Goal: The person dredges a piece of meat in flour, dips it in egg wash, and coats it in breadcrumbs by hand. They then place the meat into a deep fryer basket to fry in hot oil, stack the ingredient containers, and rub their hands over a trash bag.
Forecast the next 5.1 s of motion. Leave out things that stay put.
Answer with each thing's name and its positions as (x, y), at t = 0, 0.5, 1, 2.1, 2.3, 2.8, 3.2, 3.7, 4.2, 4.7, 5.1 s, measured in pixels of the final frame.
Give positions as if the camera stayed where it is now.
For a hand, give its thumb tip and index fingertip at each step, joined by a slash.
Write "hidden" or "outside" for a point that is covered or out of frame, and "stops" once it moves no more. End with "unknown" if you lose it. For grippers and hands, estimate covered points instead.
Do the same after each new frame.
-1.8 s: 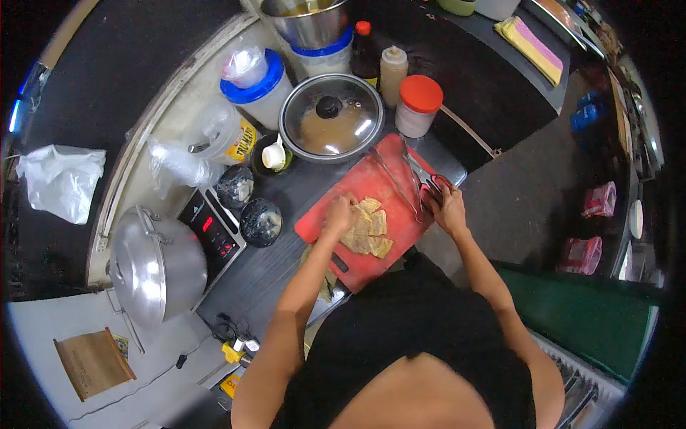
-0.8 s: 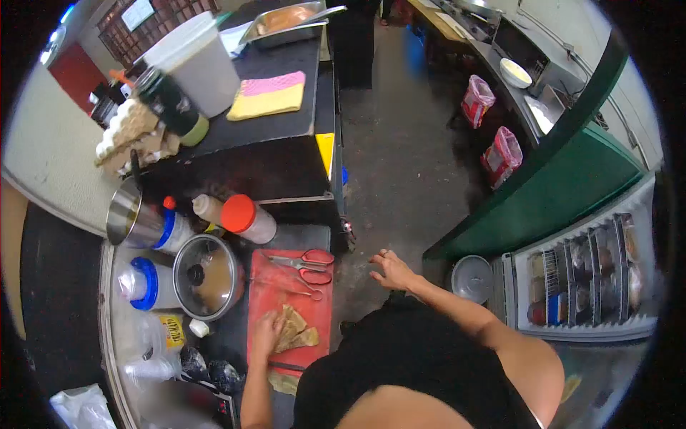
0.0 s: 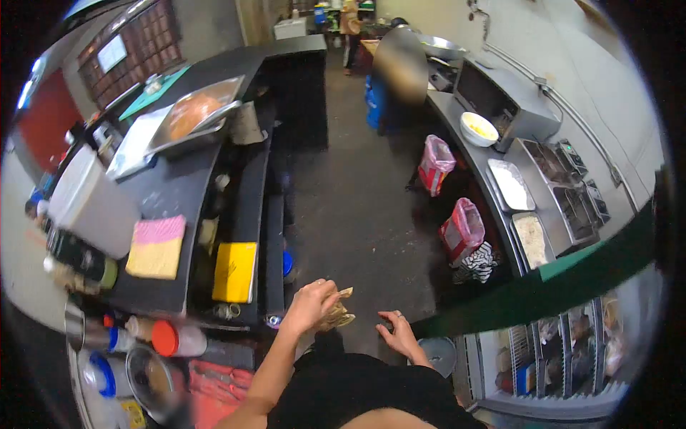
flat piece of meat: (334, 312) (373, 172) (483, 130) (518, 163) (513, 169) (515, 164) stops
left hand: (337, 295)/(332, 292) (377, 177)/(372, 175) (494, 137)/(494, 135) (523, 174)/(521, 172) (515, 181)/(513, 180) (519, 179)/(523, 182) (518, 178)/(522, 180) (509, 180)/(515, 181) (511, 167)/(515, 170) (506, 169)/(511, 171) (503, 172)/(509, 175)
right hand: (378, 328)/(382, 314) (414, 247)/(424, 239) (471, 224)/(480, 223) (519, 183)/(521, 187) (514, 190)/(517, 195) (518, 192)/(520, 195) (510, 198)/(516, 199) (515, 199)/(519, 199) (517, 208)/(521, 207) (523, 193)/(524, 189) (520, 186)/(520, 185)

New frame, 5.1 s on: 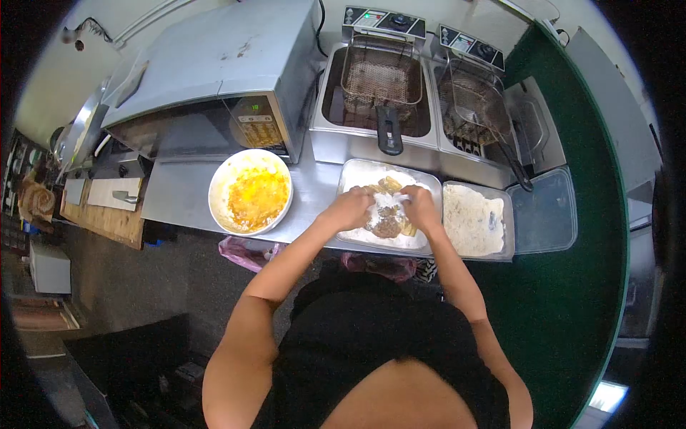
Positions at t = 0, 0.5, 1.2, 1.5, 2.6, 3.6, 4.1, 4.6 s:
flat piece of meat: (386, 209) (386, 209) (386, 209) (386, 209) (379, 209) (398, 220) (383, 212) (383, 206)
left hand: (367, 217)/(373, 203) (349, 198)/(356, 186) (365, 223)/(371, 209) (358, 216)/(365, 207) (360, 220)/(362, 211) (400, 191)/(403, 187) (394, 179)/(397, 177) (378, 182)/(375, 174)
right hand: (408, 203)/(402, 193) (371, 232)/(364, 214) (418, 208)/(414, 201) (409, 220)/(401, 212) (377, 218)/(382, 190) (409, 218)/(402, 202) (404, 206)/(405, 190) (379, 226)/(386, 196)

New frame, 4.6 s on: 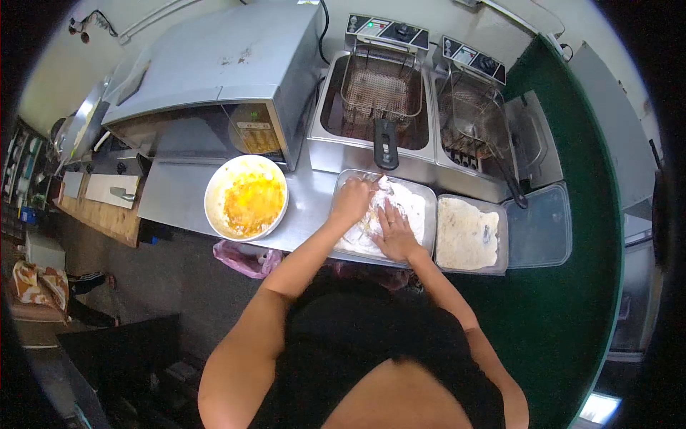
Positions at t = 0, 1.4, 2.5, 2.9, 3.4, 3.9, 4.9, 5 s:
flat piece of meat: (377, 218) (386, 229) (393, 219) (374, 218) (219, 181) (243, 206) stops
left hand: (373, 193)/(371, 185) (389, 207)/(386, 194) (367, 222)/(364, 209) (346, 214)/(345, 203) (210, 184)/(210, 177) (232, 224)/(237, 213) (237, 222)/(242, 208) (228, 222)/(237, 211)
right hand: (373, 237)/(381, 207) (394, 211)/(392, 195) (424, 208)/(415, 192) (403, 207)/(394, 192) (230, 161)/(222, 152) (263, 222)/(259, 218) (258, 229)/(260, 217) (256, 229)/(258, 217)

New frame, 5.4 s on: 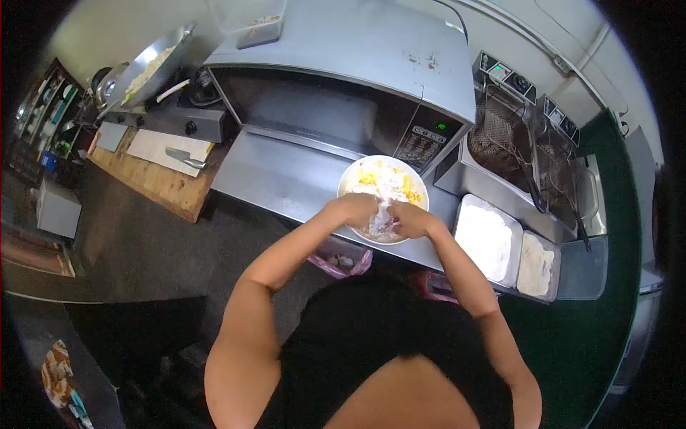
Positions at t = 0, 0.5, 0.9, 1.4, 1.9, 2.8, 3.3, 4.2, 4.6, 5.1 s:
flat piece of meat: (383, 206) (385, 196) (392, 195) (393, 189) (388, 199) (384, 202) (379, 203) (386, 205) (389, 206) (395, 206)
left hand: (364, 218)/(370, 214) (375, 230)/(364, 206) (364, 219)/(362, 205) (368, 184)/(374, 175) (369, 186)/(376, 182) (367, 185)/(374, 179) (360, 205)/(360, 204) (362, 195)/(375, 190) (377, 193)/(381, 184) (380, 206)/(382, 196)
right hand: (396, 229)/(391, 219) (404, 198)/(401, 187) (410, 198)/(410, 188) (418, 191)/(417, 180) (413, 184)/(410, 174) (403, 202)/(401, 193) (388, 221)/(387, 211) (415, 201)/(413, 190) (423, 196)/(422, 186) (426, 201)/(425, 191)

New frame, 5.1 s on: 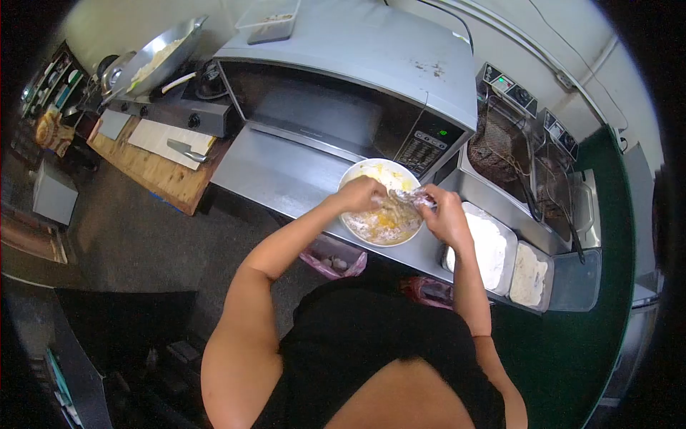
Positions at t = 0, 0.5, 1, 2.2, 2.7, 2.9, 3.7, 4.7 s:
flat piece of meat: (393, 208) (395, 213) (390, 204) (397, 193) (382, 206) (377, 206) (383, 204) (383, 214)
left hand: (378, 208)/(381, 198) (378, 223)/(379, 219) (366, 196)/(375, 193) (364, 184)/(372, 177) (372, 191)/(376, 183) (367, 190)/(371, 181) (369, 191)/(372, 181) (363, 212)/(369, 206)
right hand: (424, 205)/(424, 194) (422, 211)/(423, 199) (421, 188)/(417, 180) (430, 192)/(424, 179) (402, 196)/(403, 194) (396, 195)/(397, 194) (402, 198)/(405, 188) (403, 222)/(399, 212)

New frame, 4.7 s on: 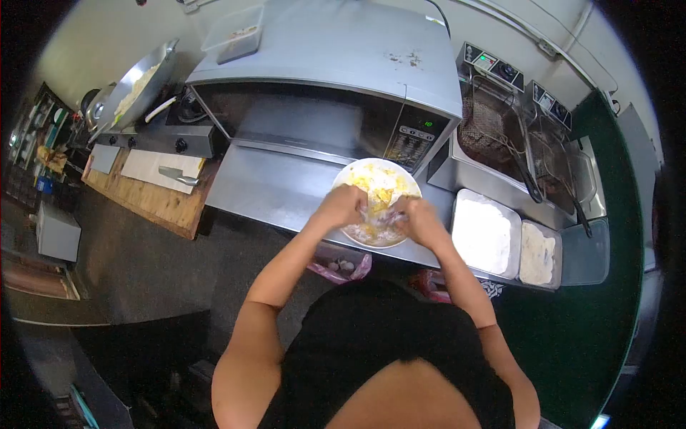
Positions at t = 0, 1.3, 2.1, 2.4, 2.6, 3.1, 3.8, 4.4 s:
flat piece of meat: (378, 216) (373, 204) (377, 190) (385, 182) (378, 214) (372, 218) (378, 221) (379, 217)
left hand: (358, 216)/(363, 209) (366, 192)/(365, 183) (362, 178)/(365, 165) (367, 170)/(373, 157) (362, 214)/(368, 206) (353, 231)/(356, 219) (372, 220)/(381, 218) (369, 209)/(378, 198)
right hand: (399, 221)/(394, 212) (388, 194)/(388, 190) (393, 171)/(388, 165) (410, 175)/(406, 165) (403, 223)/(401, 212) (384, 235)/(385, 221) (392, 237)/(393, 224) (391, 238)/(392, 224)

